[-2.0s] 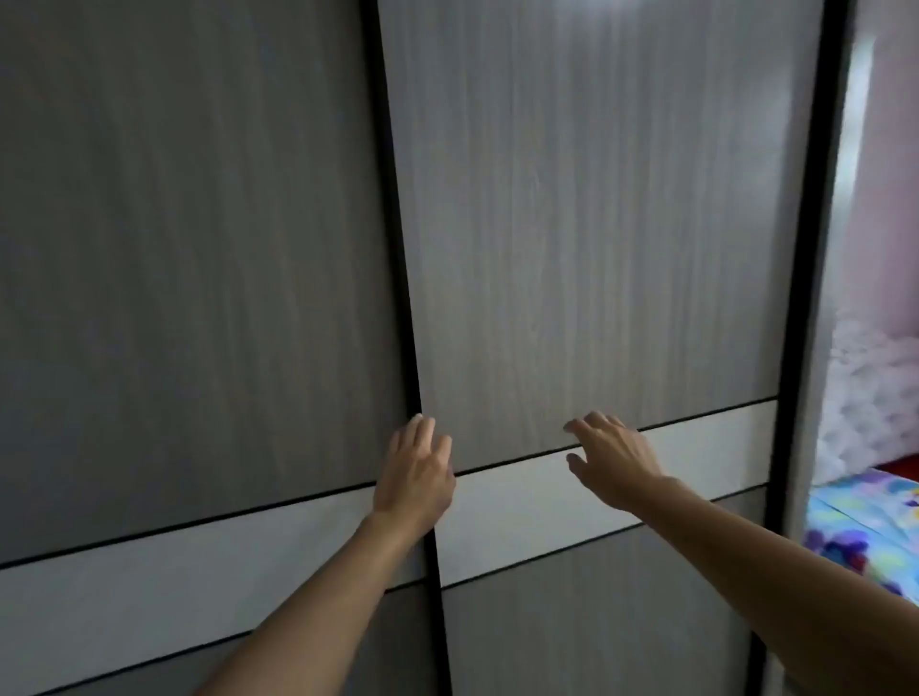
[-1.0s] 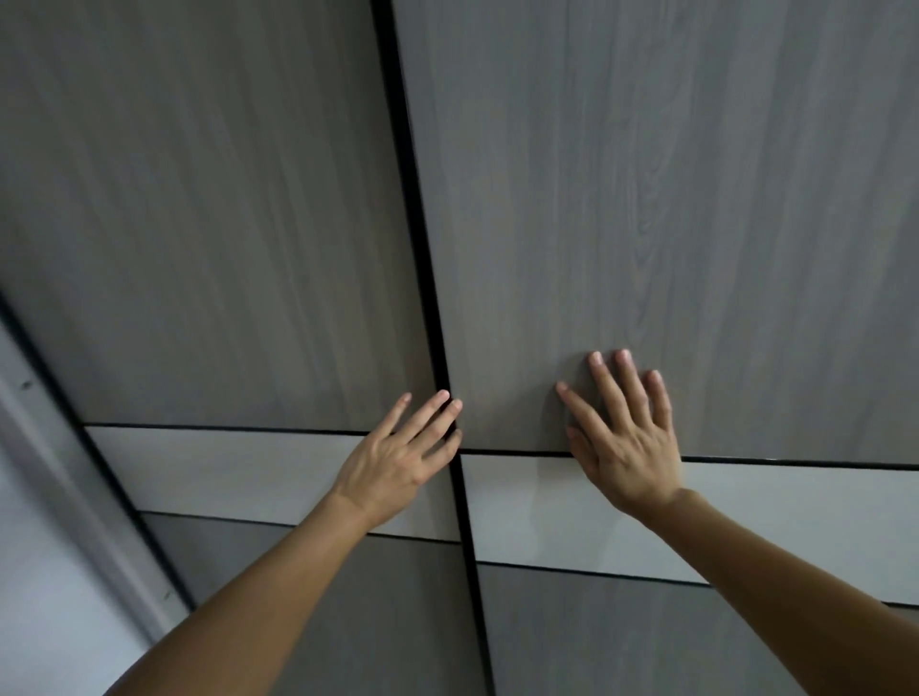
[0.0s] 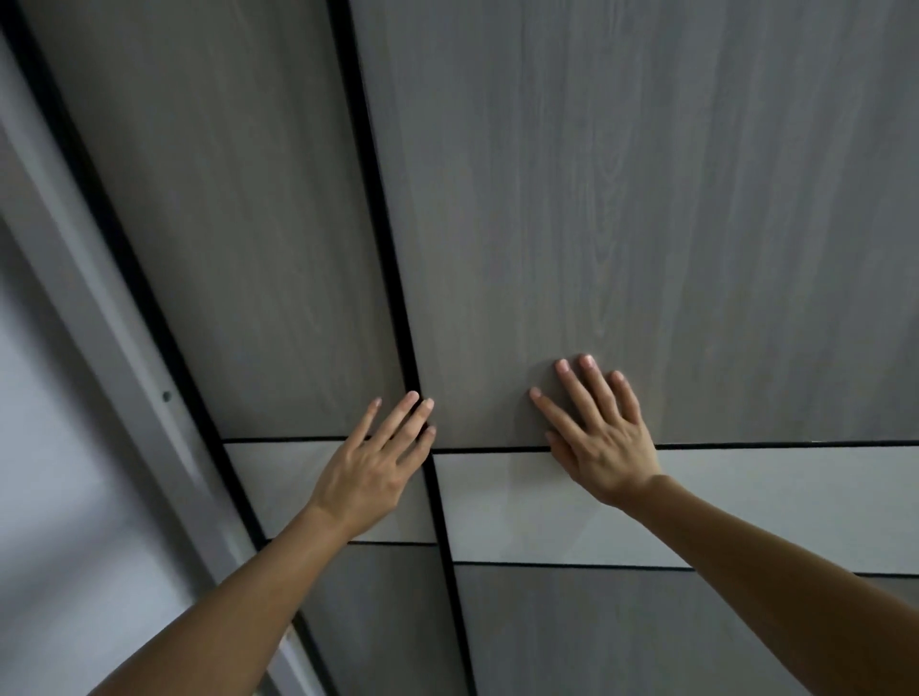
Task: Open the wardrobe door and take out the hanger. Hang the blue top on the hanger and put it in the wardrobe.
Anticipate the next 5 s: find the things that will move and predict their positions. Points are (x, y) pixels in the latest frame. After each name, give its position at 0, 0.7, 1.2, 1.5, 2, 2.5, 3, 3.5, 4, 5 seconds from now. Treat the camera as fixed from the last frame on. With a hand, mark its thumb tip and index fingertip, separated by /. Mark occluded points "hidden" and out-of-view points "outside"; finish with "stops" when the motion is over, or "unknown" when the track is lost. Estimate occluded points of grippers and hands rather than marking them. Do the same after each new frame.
grey sliding wardrobe door with white stripe: (668, 287) (529, 300) (537, 299) (537, 299) (537, 299) (537, 299) (537, 299) (537, 299) (537, 299) hidden
blue wire hanger: hidden hidden hidden hidden outside outside (863, 257) outside outside hidden
left hand: (401, 452)/(428, 419) (221, 474)/(247, 425) (234, 487)/(245, 462) (521, 524)/(514, 512) outside outside (891, 453)/(881, 451) outside/(903, 421) outside unknown
right hand: (551, 423)/(539, 383) (396, 448)/(364, 406) (471, 526)/(463, 469) (814, 604)/(800, 564) outside outside (849, 260)/(837, 268) outside outside unknown

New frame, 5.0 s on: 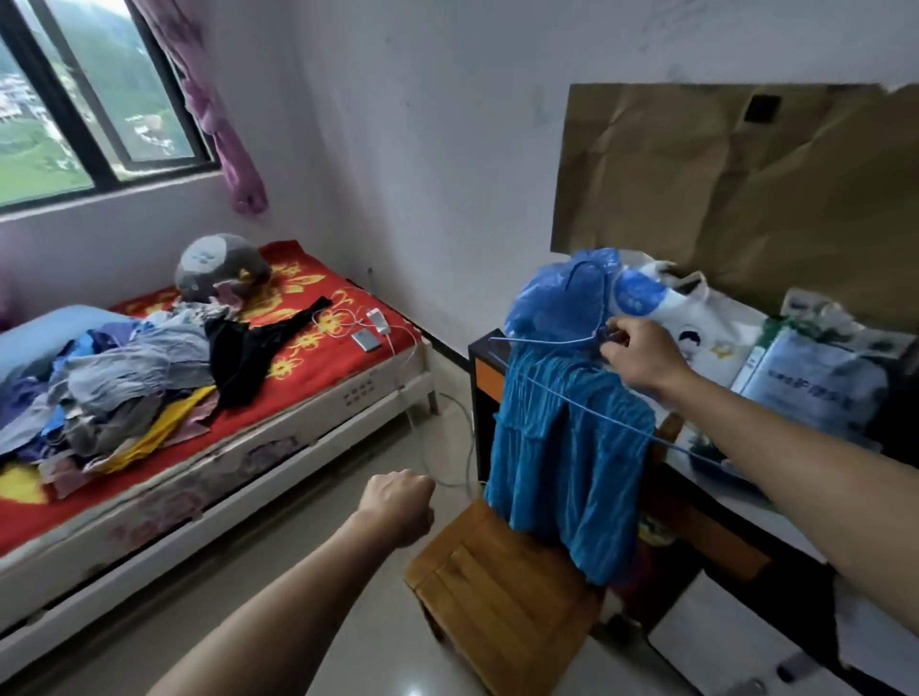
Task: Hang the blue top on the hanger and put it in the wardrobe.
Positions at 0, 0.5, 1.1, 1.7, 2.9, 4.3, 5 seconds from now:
blue wire hanger: (592, 370) (636, 309) (631, 342) (561, 294) (396, 207) (356, 297) (411, 286)
blue sleeveless top: (567, 459) (567, 459) (583, 446) (543, 384) (348, 408) (330, 476) (390, 417)
left hand: (431, 501)/(421, 501) (475, 366)/(471, 367) (534, 343)/(530, 341) (450, 293)/(462, 279) (278, 353)/(293, 350) (271, 410)/(276, 431) (301, 319)/(309, 327)
right hand: (601, 344)/(602, 349) (651, 272)/(643, 289) (620, 329)/(627, 333) (546, 290)/(558, 294) (399, 230)/(404, 230) (327, 318)/(344, 299) (386, 289)/(397, 299)

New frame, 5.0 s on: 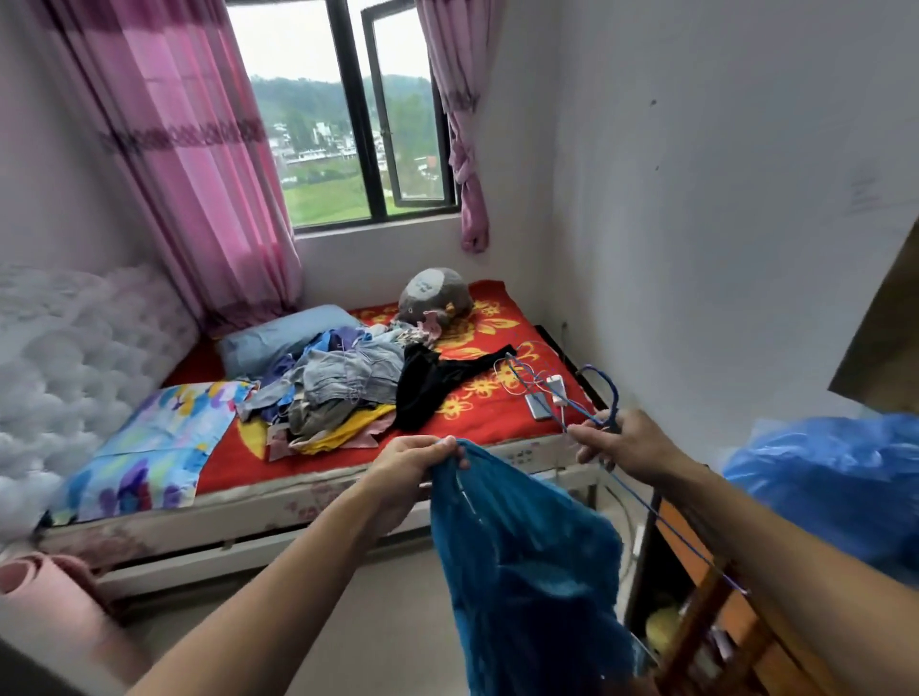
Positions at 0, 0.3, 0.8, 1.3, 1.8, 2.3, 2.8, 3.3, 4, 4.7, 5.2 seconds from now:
blue wire hanger: (603, 445) (624, 442) (560, 438) (449, 364) (429, 427) (432, 398) (350, 431) outside hidden hidden hidden
blue sleeveless top: (528, 574) (491, 573) (453, 556) (440, 574) (459, 573) (485, 570) (447, 573) outside outside hidden hidden
left hand: (458, 444)/(463, 458) (439, 403)/(445, 413) (449, 383)/(440, 400) (417, 395)/(400, 414) (366, 448)/(352, 457) (377, 438)/(369, 448) (298, 501)/(289, 520) outside unknown
right hand: (568, 428)/(579, 445) (614, 419)/(610, 440) (531, 411)/(535, 432) (497, 481)/(511, 469) (584, 480)/(563, 467) (560, 421)/(533, 411) (460, 420)/(459, 381) (171, 497)/(203, 500) outside unknown

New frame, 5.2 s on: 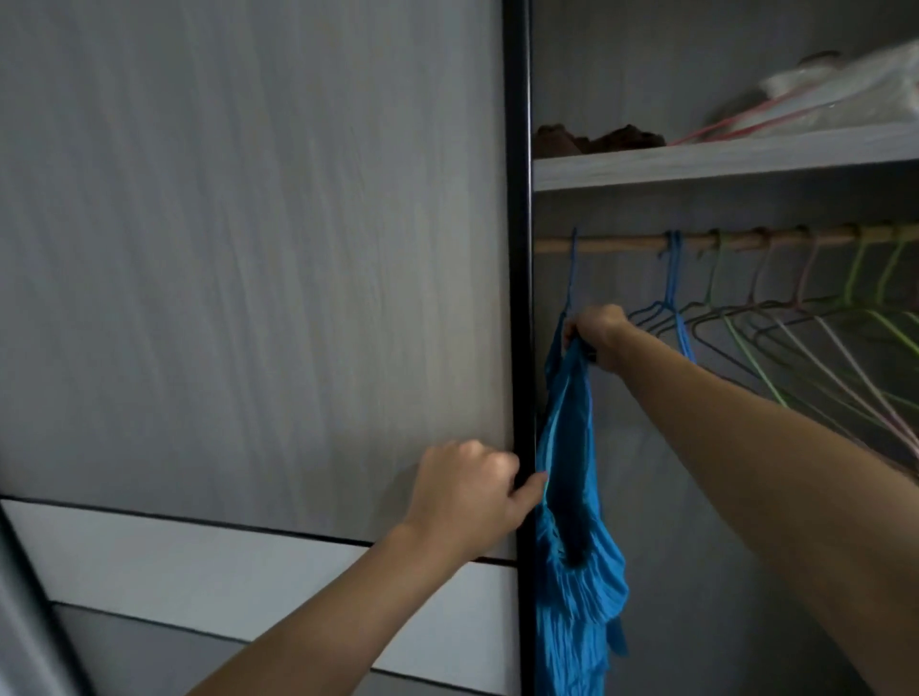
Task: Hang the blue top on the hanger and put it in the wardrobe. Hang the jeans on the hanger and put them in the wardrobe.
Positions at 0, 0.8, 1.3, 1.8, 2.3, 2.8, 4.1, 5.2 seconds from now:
blue wire hanger: (570, 294) (659, 319) hidden hidden hidden hidden hidden hidden
blue sleeveless top: (577, 538) (684, 572) hidden hidden hidden hidden hidden hidden
left hand: (542, 471)/(491, 497) outside unknown
right hand: (582, 331)/(572, 336) outside unknown

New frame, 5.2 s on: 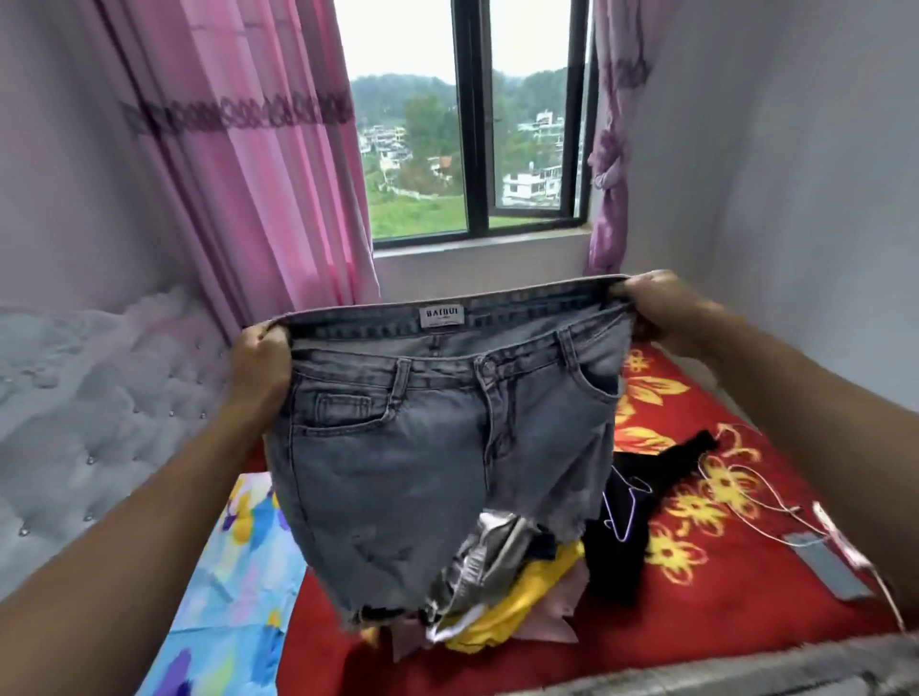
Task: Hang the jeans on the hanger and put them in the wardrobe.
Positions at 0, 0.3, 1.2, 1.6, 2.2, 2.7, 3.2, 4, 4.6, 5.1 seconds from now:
light blue ripped jeans: (438, 438) (444, 494) (475, 481) (487, 496) (516, 517) (468, 508) (443, 542) (442, 562) (434, 557) (439, 552)
left hand: (282, 333)/(306, 334) (251, 273)/(271, 284) (391, 415)/(393, 420) (436, 413)/(423, 414) (549, 459)/(553, 461) (478, 446)/(486, 439) (390, 525)/(402, 511) (389, 662)/(393, 667) (388, 593)/(386, 593) (385, 580)/(383, 570)
right hand: (606, 300)/(613, 305) (649, 220)/(649, 230) (560, 397)/(559, 405) (536, 409)/(538, 407) (577, 578)/(588, 586) (521, 598)/(528, 591) (404, 663)/(408, 654) outside (445, 612)/(436, 626) (490, 605)/(501, 589)

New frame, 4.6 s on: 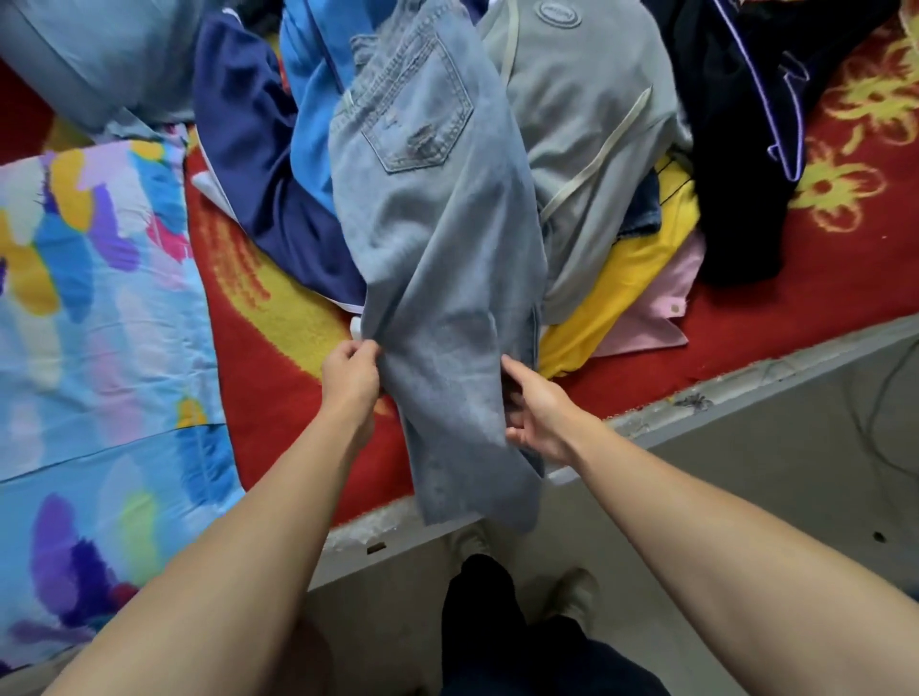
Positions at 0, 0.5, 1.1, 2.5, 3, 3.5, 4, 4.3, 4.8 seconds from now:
purple wire hanger: (768, 89) (768, 89) (757, 54) (461, 59) (471, 86) (466, 86) (453, 80) (449, 126) (460, 314)
light blue ripped jeans: (448, 273) (455, 262) (475, 227) (445, 215) (443, 213) (450, 222) (450, 205) (413, 145) (401, 119)
left hand: (381, 352)/(378, 356) (369, 333)/(358, 316) (495, 105)/(466, 73) (356, 98)/(349, 74) (354, 41)/(357, 58) (375, 65)/(388, 49) (371, 52)/(371, 48) outside outside
right hand: (495, 360)/(480, 380) (580, 338)/(594, 309) (778, 61)/(782, 51) (455, 25)/(441, 9) (437, 44)/(460, 62) (430, 56)/(448, 66) (424, 49)/(436, 64) (405, 61)/(401, 64) (433, 277)/(460, 277)

